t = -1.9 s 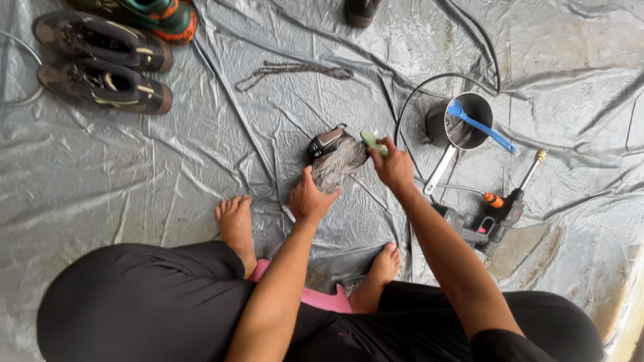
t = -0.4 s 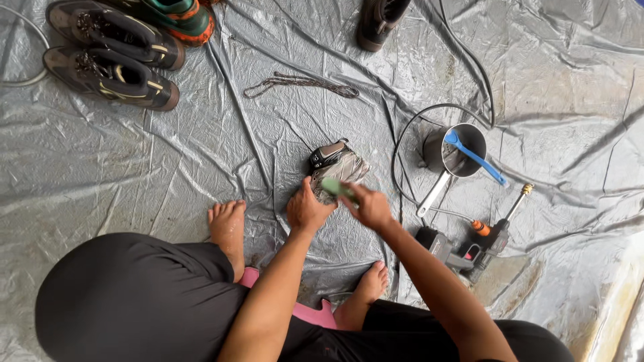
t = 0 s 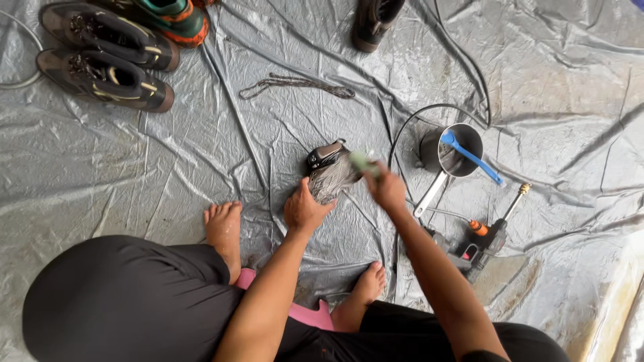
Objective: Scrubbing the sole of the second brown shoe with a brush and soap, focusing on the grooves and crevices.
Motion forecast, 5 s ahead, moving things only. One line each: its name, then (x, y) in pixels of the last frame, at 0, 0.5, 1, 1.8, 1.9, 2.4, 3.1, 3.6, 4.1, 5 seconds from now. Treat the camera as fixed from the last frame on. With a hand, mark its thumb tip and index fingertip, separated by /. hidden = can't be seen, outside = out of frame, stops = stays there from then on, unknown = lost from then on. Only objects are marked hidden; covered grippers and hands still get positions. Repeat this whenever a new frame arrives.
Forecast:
soapy brown shoe: (332, 171) (334, 171) (328, 171) (335, 165) (339, 164) (343, 180) (335, 186) (339, 180) (333, 180) (334, 181)
light green scrub brush: (364, 164) (335, 184) (359, 169) (341, 176) (347, 184) (364, 184) (366, 178) (342, 198) (346, 182) (360, 166)
left hand: (338, 207)/(310, 185) (341, 205)/(311, 182) (332, 211)/(312, 182) (334, 207)/(315, 185) (338, 207)/(319, 184) (334, 219)/(327, 186) (332, 223)/(313, 191) (329, 218)/(314, 191) (330, 220)/(309, 195) (339, 217)/(309, 195)
right hand: (361, 176)/(369, 168) (338, 200)/(345, 194) (353, 178)/(361, 168) (338, 186)/(346, 172) (345, 194)/(351, 183) (360, 196)/(365, 186) (359, 188)/(367, 180) (333, 212)/(343, 203) (339, 197)/(346, 187) (353, 179)/(362, 168)

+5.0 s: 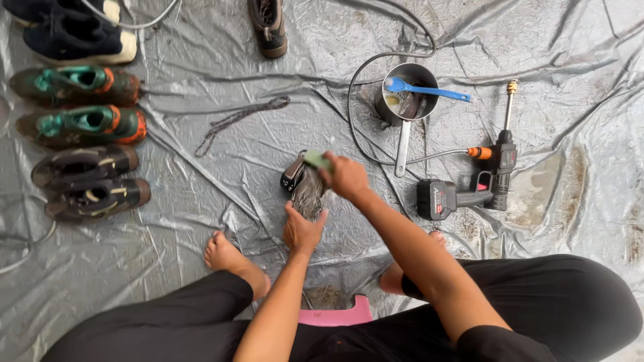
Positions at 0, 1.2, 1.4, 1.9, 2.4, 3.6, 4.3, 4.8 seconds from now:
soapy brown shoe: (306, 185) (306, 186) (311, 173) (305, 193) (322, 184) (315, 184) (313, 183) (319, 186)
light green scrub brush: (318, 161) (312, 167) (296, 190) (316, 169) (300, 189) (301, 186) (333, 154) (401, 93)
left hand: (325, 215)/(293, 208) (328, 204)/(302, 203) (319, 201)/(296, 197) (323, 219)/(297, 209) (333, 229)/(305, 212) (329, 213)/(301, 208) (329, 213)/(298, 205) (333, 213)/(302, 210)
right hand: (317, 176)/(321, 161) (316, 178)/(315, 166) (300, 202)/(298, 190) (316, 184)/(321, 172) (300, 204)/(305, 191) (306, 200)/(307, 188) (334, 169)/(338, 159) (402, 109)/(409, 98)

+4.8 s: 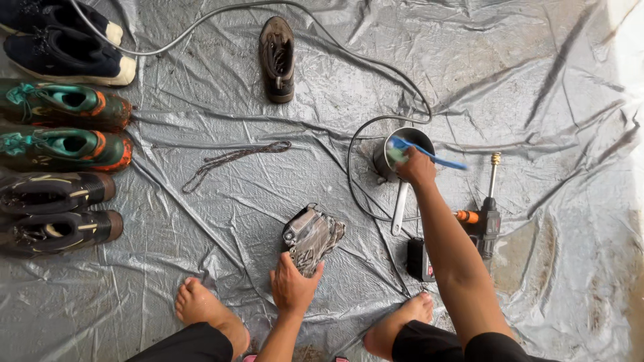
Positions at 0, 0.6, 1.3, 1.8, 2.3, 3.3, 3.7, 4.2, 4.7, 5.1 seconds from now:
soapy brown shoe: (312, 237) (309, 230) (301, 238) (306, 225) (303, 237) (307, 227) (307, 226) (302, 231) (305, 229) (307, 226)
light green scrub brush: (399, 154) (298, 253) (298, 216) (282, 239) (313, 210) (293, 238) (299, 240) (317, 215) (311, 225) (332, 202)
left hand: (324, 268)/(292, 262) (313, 260)/(295, 260) (323, 266)/(294, 254) (317, 261)/(295, 257) (323, 262)/(295, 254) (315, 254)/(294, 255) (315, 254)/(292, 252) (322, 257)/(292, 252) (323, 256)/(294, 251) (327, 255)/(295, 250)
right hand: (399, 170)/(405, 159) (303, 268)/(302, 252) (297, 228)/(304, 219) (285, 255)/(290, 245) (312, 221)/(320, 213) (298, 251)/(301, 239) (302, 257)/(310, 240) (318, 226)/(327, 218) (312, 234)/(320, 225) (328, 210)/(339, 204)

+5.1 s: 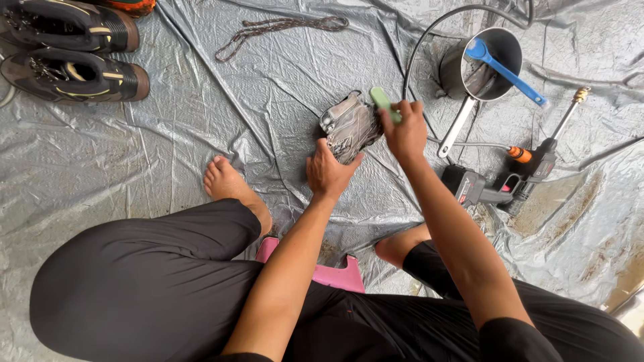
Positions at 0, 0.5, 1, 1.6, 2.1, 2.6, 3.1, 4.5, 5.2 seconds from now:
soapy brown shoe: (350, 127) (351, 123) (350, 135) (354, 126) (354, 132) (370, 129) (380, 115) (347, 116) (351, 116)
light green scrub brush: (384, 105) (336, 130) (373, 107) (383, 96) (369, 106) (341, 162) (387, 142) (371, 113) (337, 131)
left hand: (365, 161)/(330, 150) (365, 159)/(330, 151) (368, 153)/(333, 125) (371, 153)/(338, 124) (372, 153)/(337, 126) (352, 181)/(332, 177) (333, 119)/(317, 124) (324, 103)/(313, 102) (313, 107)/(308, 107)
right hand: (378, 112)/(392, 109) (338, 144)/(350, 132) (368, 122)/(381, 117) (375, 104)/(390, 104) (364, 119)/(376, 113) (343, 176)/(352, 164) (380, 158)/(392, 150) (363, 135)/(372, 116) (336, 148)/(340, 137)

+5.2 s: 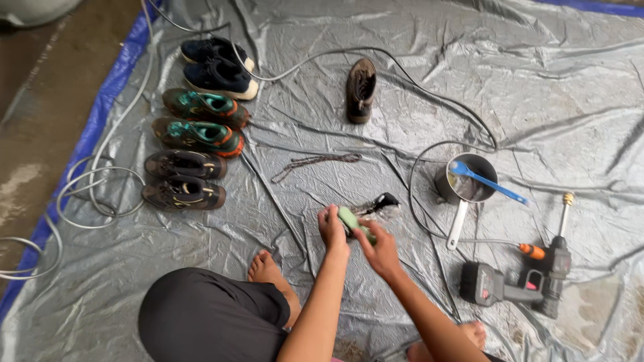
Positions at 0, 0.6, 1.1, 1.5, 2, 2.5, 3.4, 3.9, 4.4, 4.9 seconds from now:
soapy brown shoe: (364, 213) (368, 213) (363, 208) (365, 210) (366, 210) (371, 213) (364, 220) (364, 228) (366, 223) (360, 225)
light green scrub brush: (354, 223) (354, 225) (366, 214) (357, 219) (366, 208) (382, 209) (372, 217) (368, 232) (350, 243) (381, 211)
left hand: (335, 207)/(332, 209) (334, 209)/(330, 211) (336, 207)/(333, 210) (330, 206)/(327, 209) (340, 212)/(339, 213) (339, 217)/(345, 212) (334, 218)/(332, 223) (337, 234)/(337, 244) (339, 233)/(338, 242) (343, 235)/(338, 246)
right hand: (354, 236)/(357, 229) (352, 240)/(356, 231) (362, 227)/(368, 219) (354, 231)/(359, 221) (367, 221)/(372, 212) (381, 223)/(389, 217) (369, 226)/(376, 215) (370, 242)/(372, 229) (350, 254)/(352, 241) (381, 221)/(387, 213)

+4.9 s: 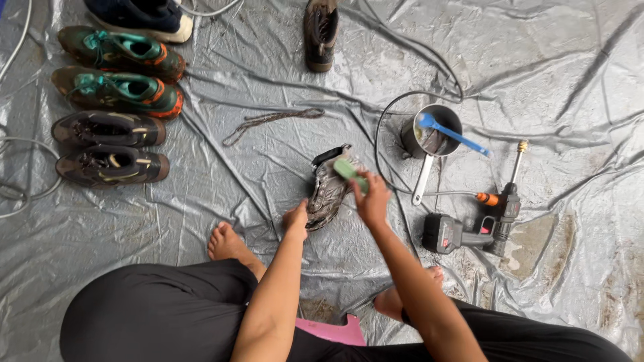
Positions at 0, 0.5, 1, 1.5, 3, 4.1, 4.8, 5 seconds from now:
soapy brown shoe: (328, 188) (332, 186) (328, 177) (322, 181) (348, 186) (339, 180) (351, 187) (336, 207)
light green scrub brush: (350, 174) (349, 178) (325, 205) (360, 170) (425, 134) (338, 186) (382, 173) (338, 202)
left hand: (311, 199)/(306, 211) (309, 202)/(303, 215) (311, 199)/(314, 211) (310, 207)/(317, 217) (344, 180)/(334, 170) (346, 207)/(326, 164) (358, 211)/(343, 172) (341, 221)/(328, 187)
right hand: (350, 184)/(356, 175) (347, 188)/(353, 181) (329, 219)/(333, 207) (355, 183)/(362, 174) (425, 143)/(429, 138) (341, 201)/(341, 185) (374, 186)/(384, 177) (340, 220)/(344, 206)

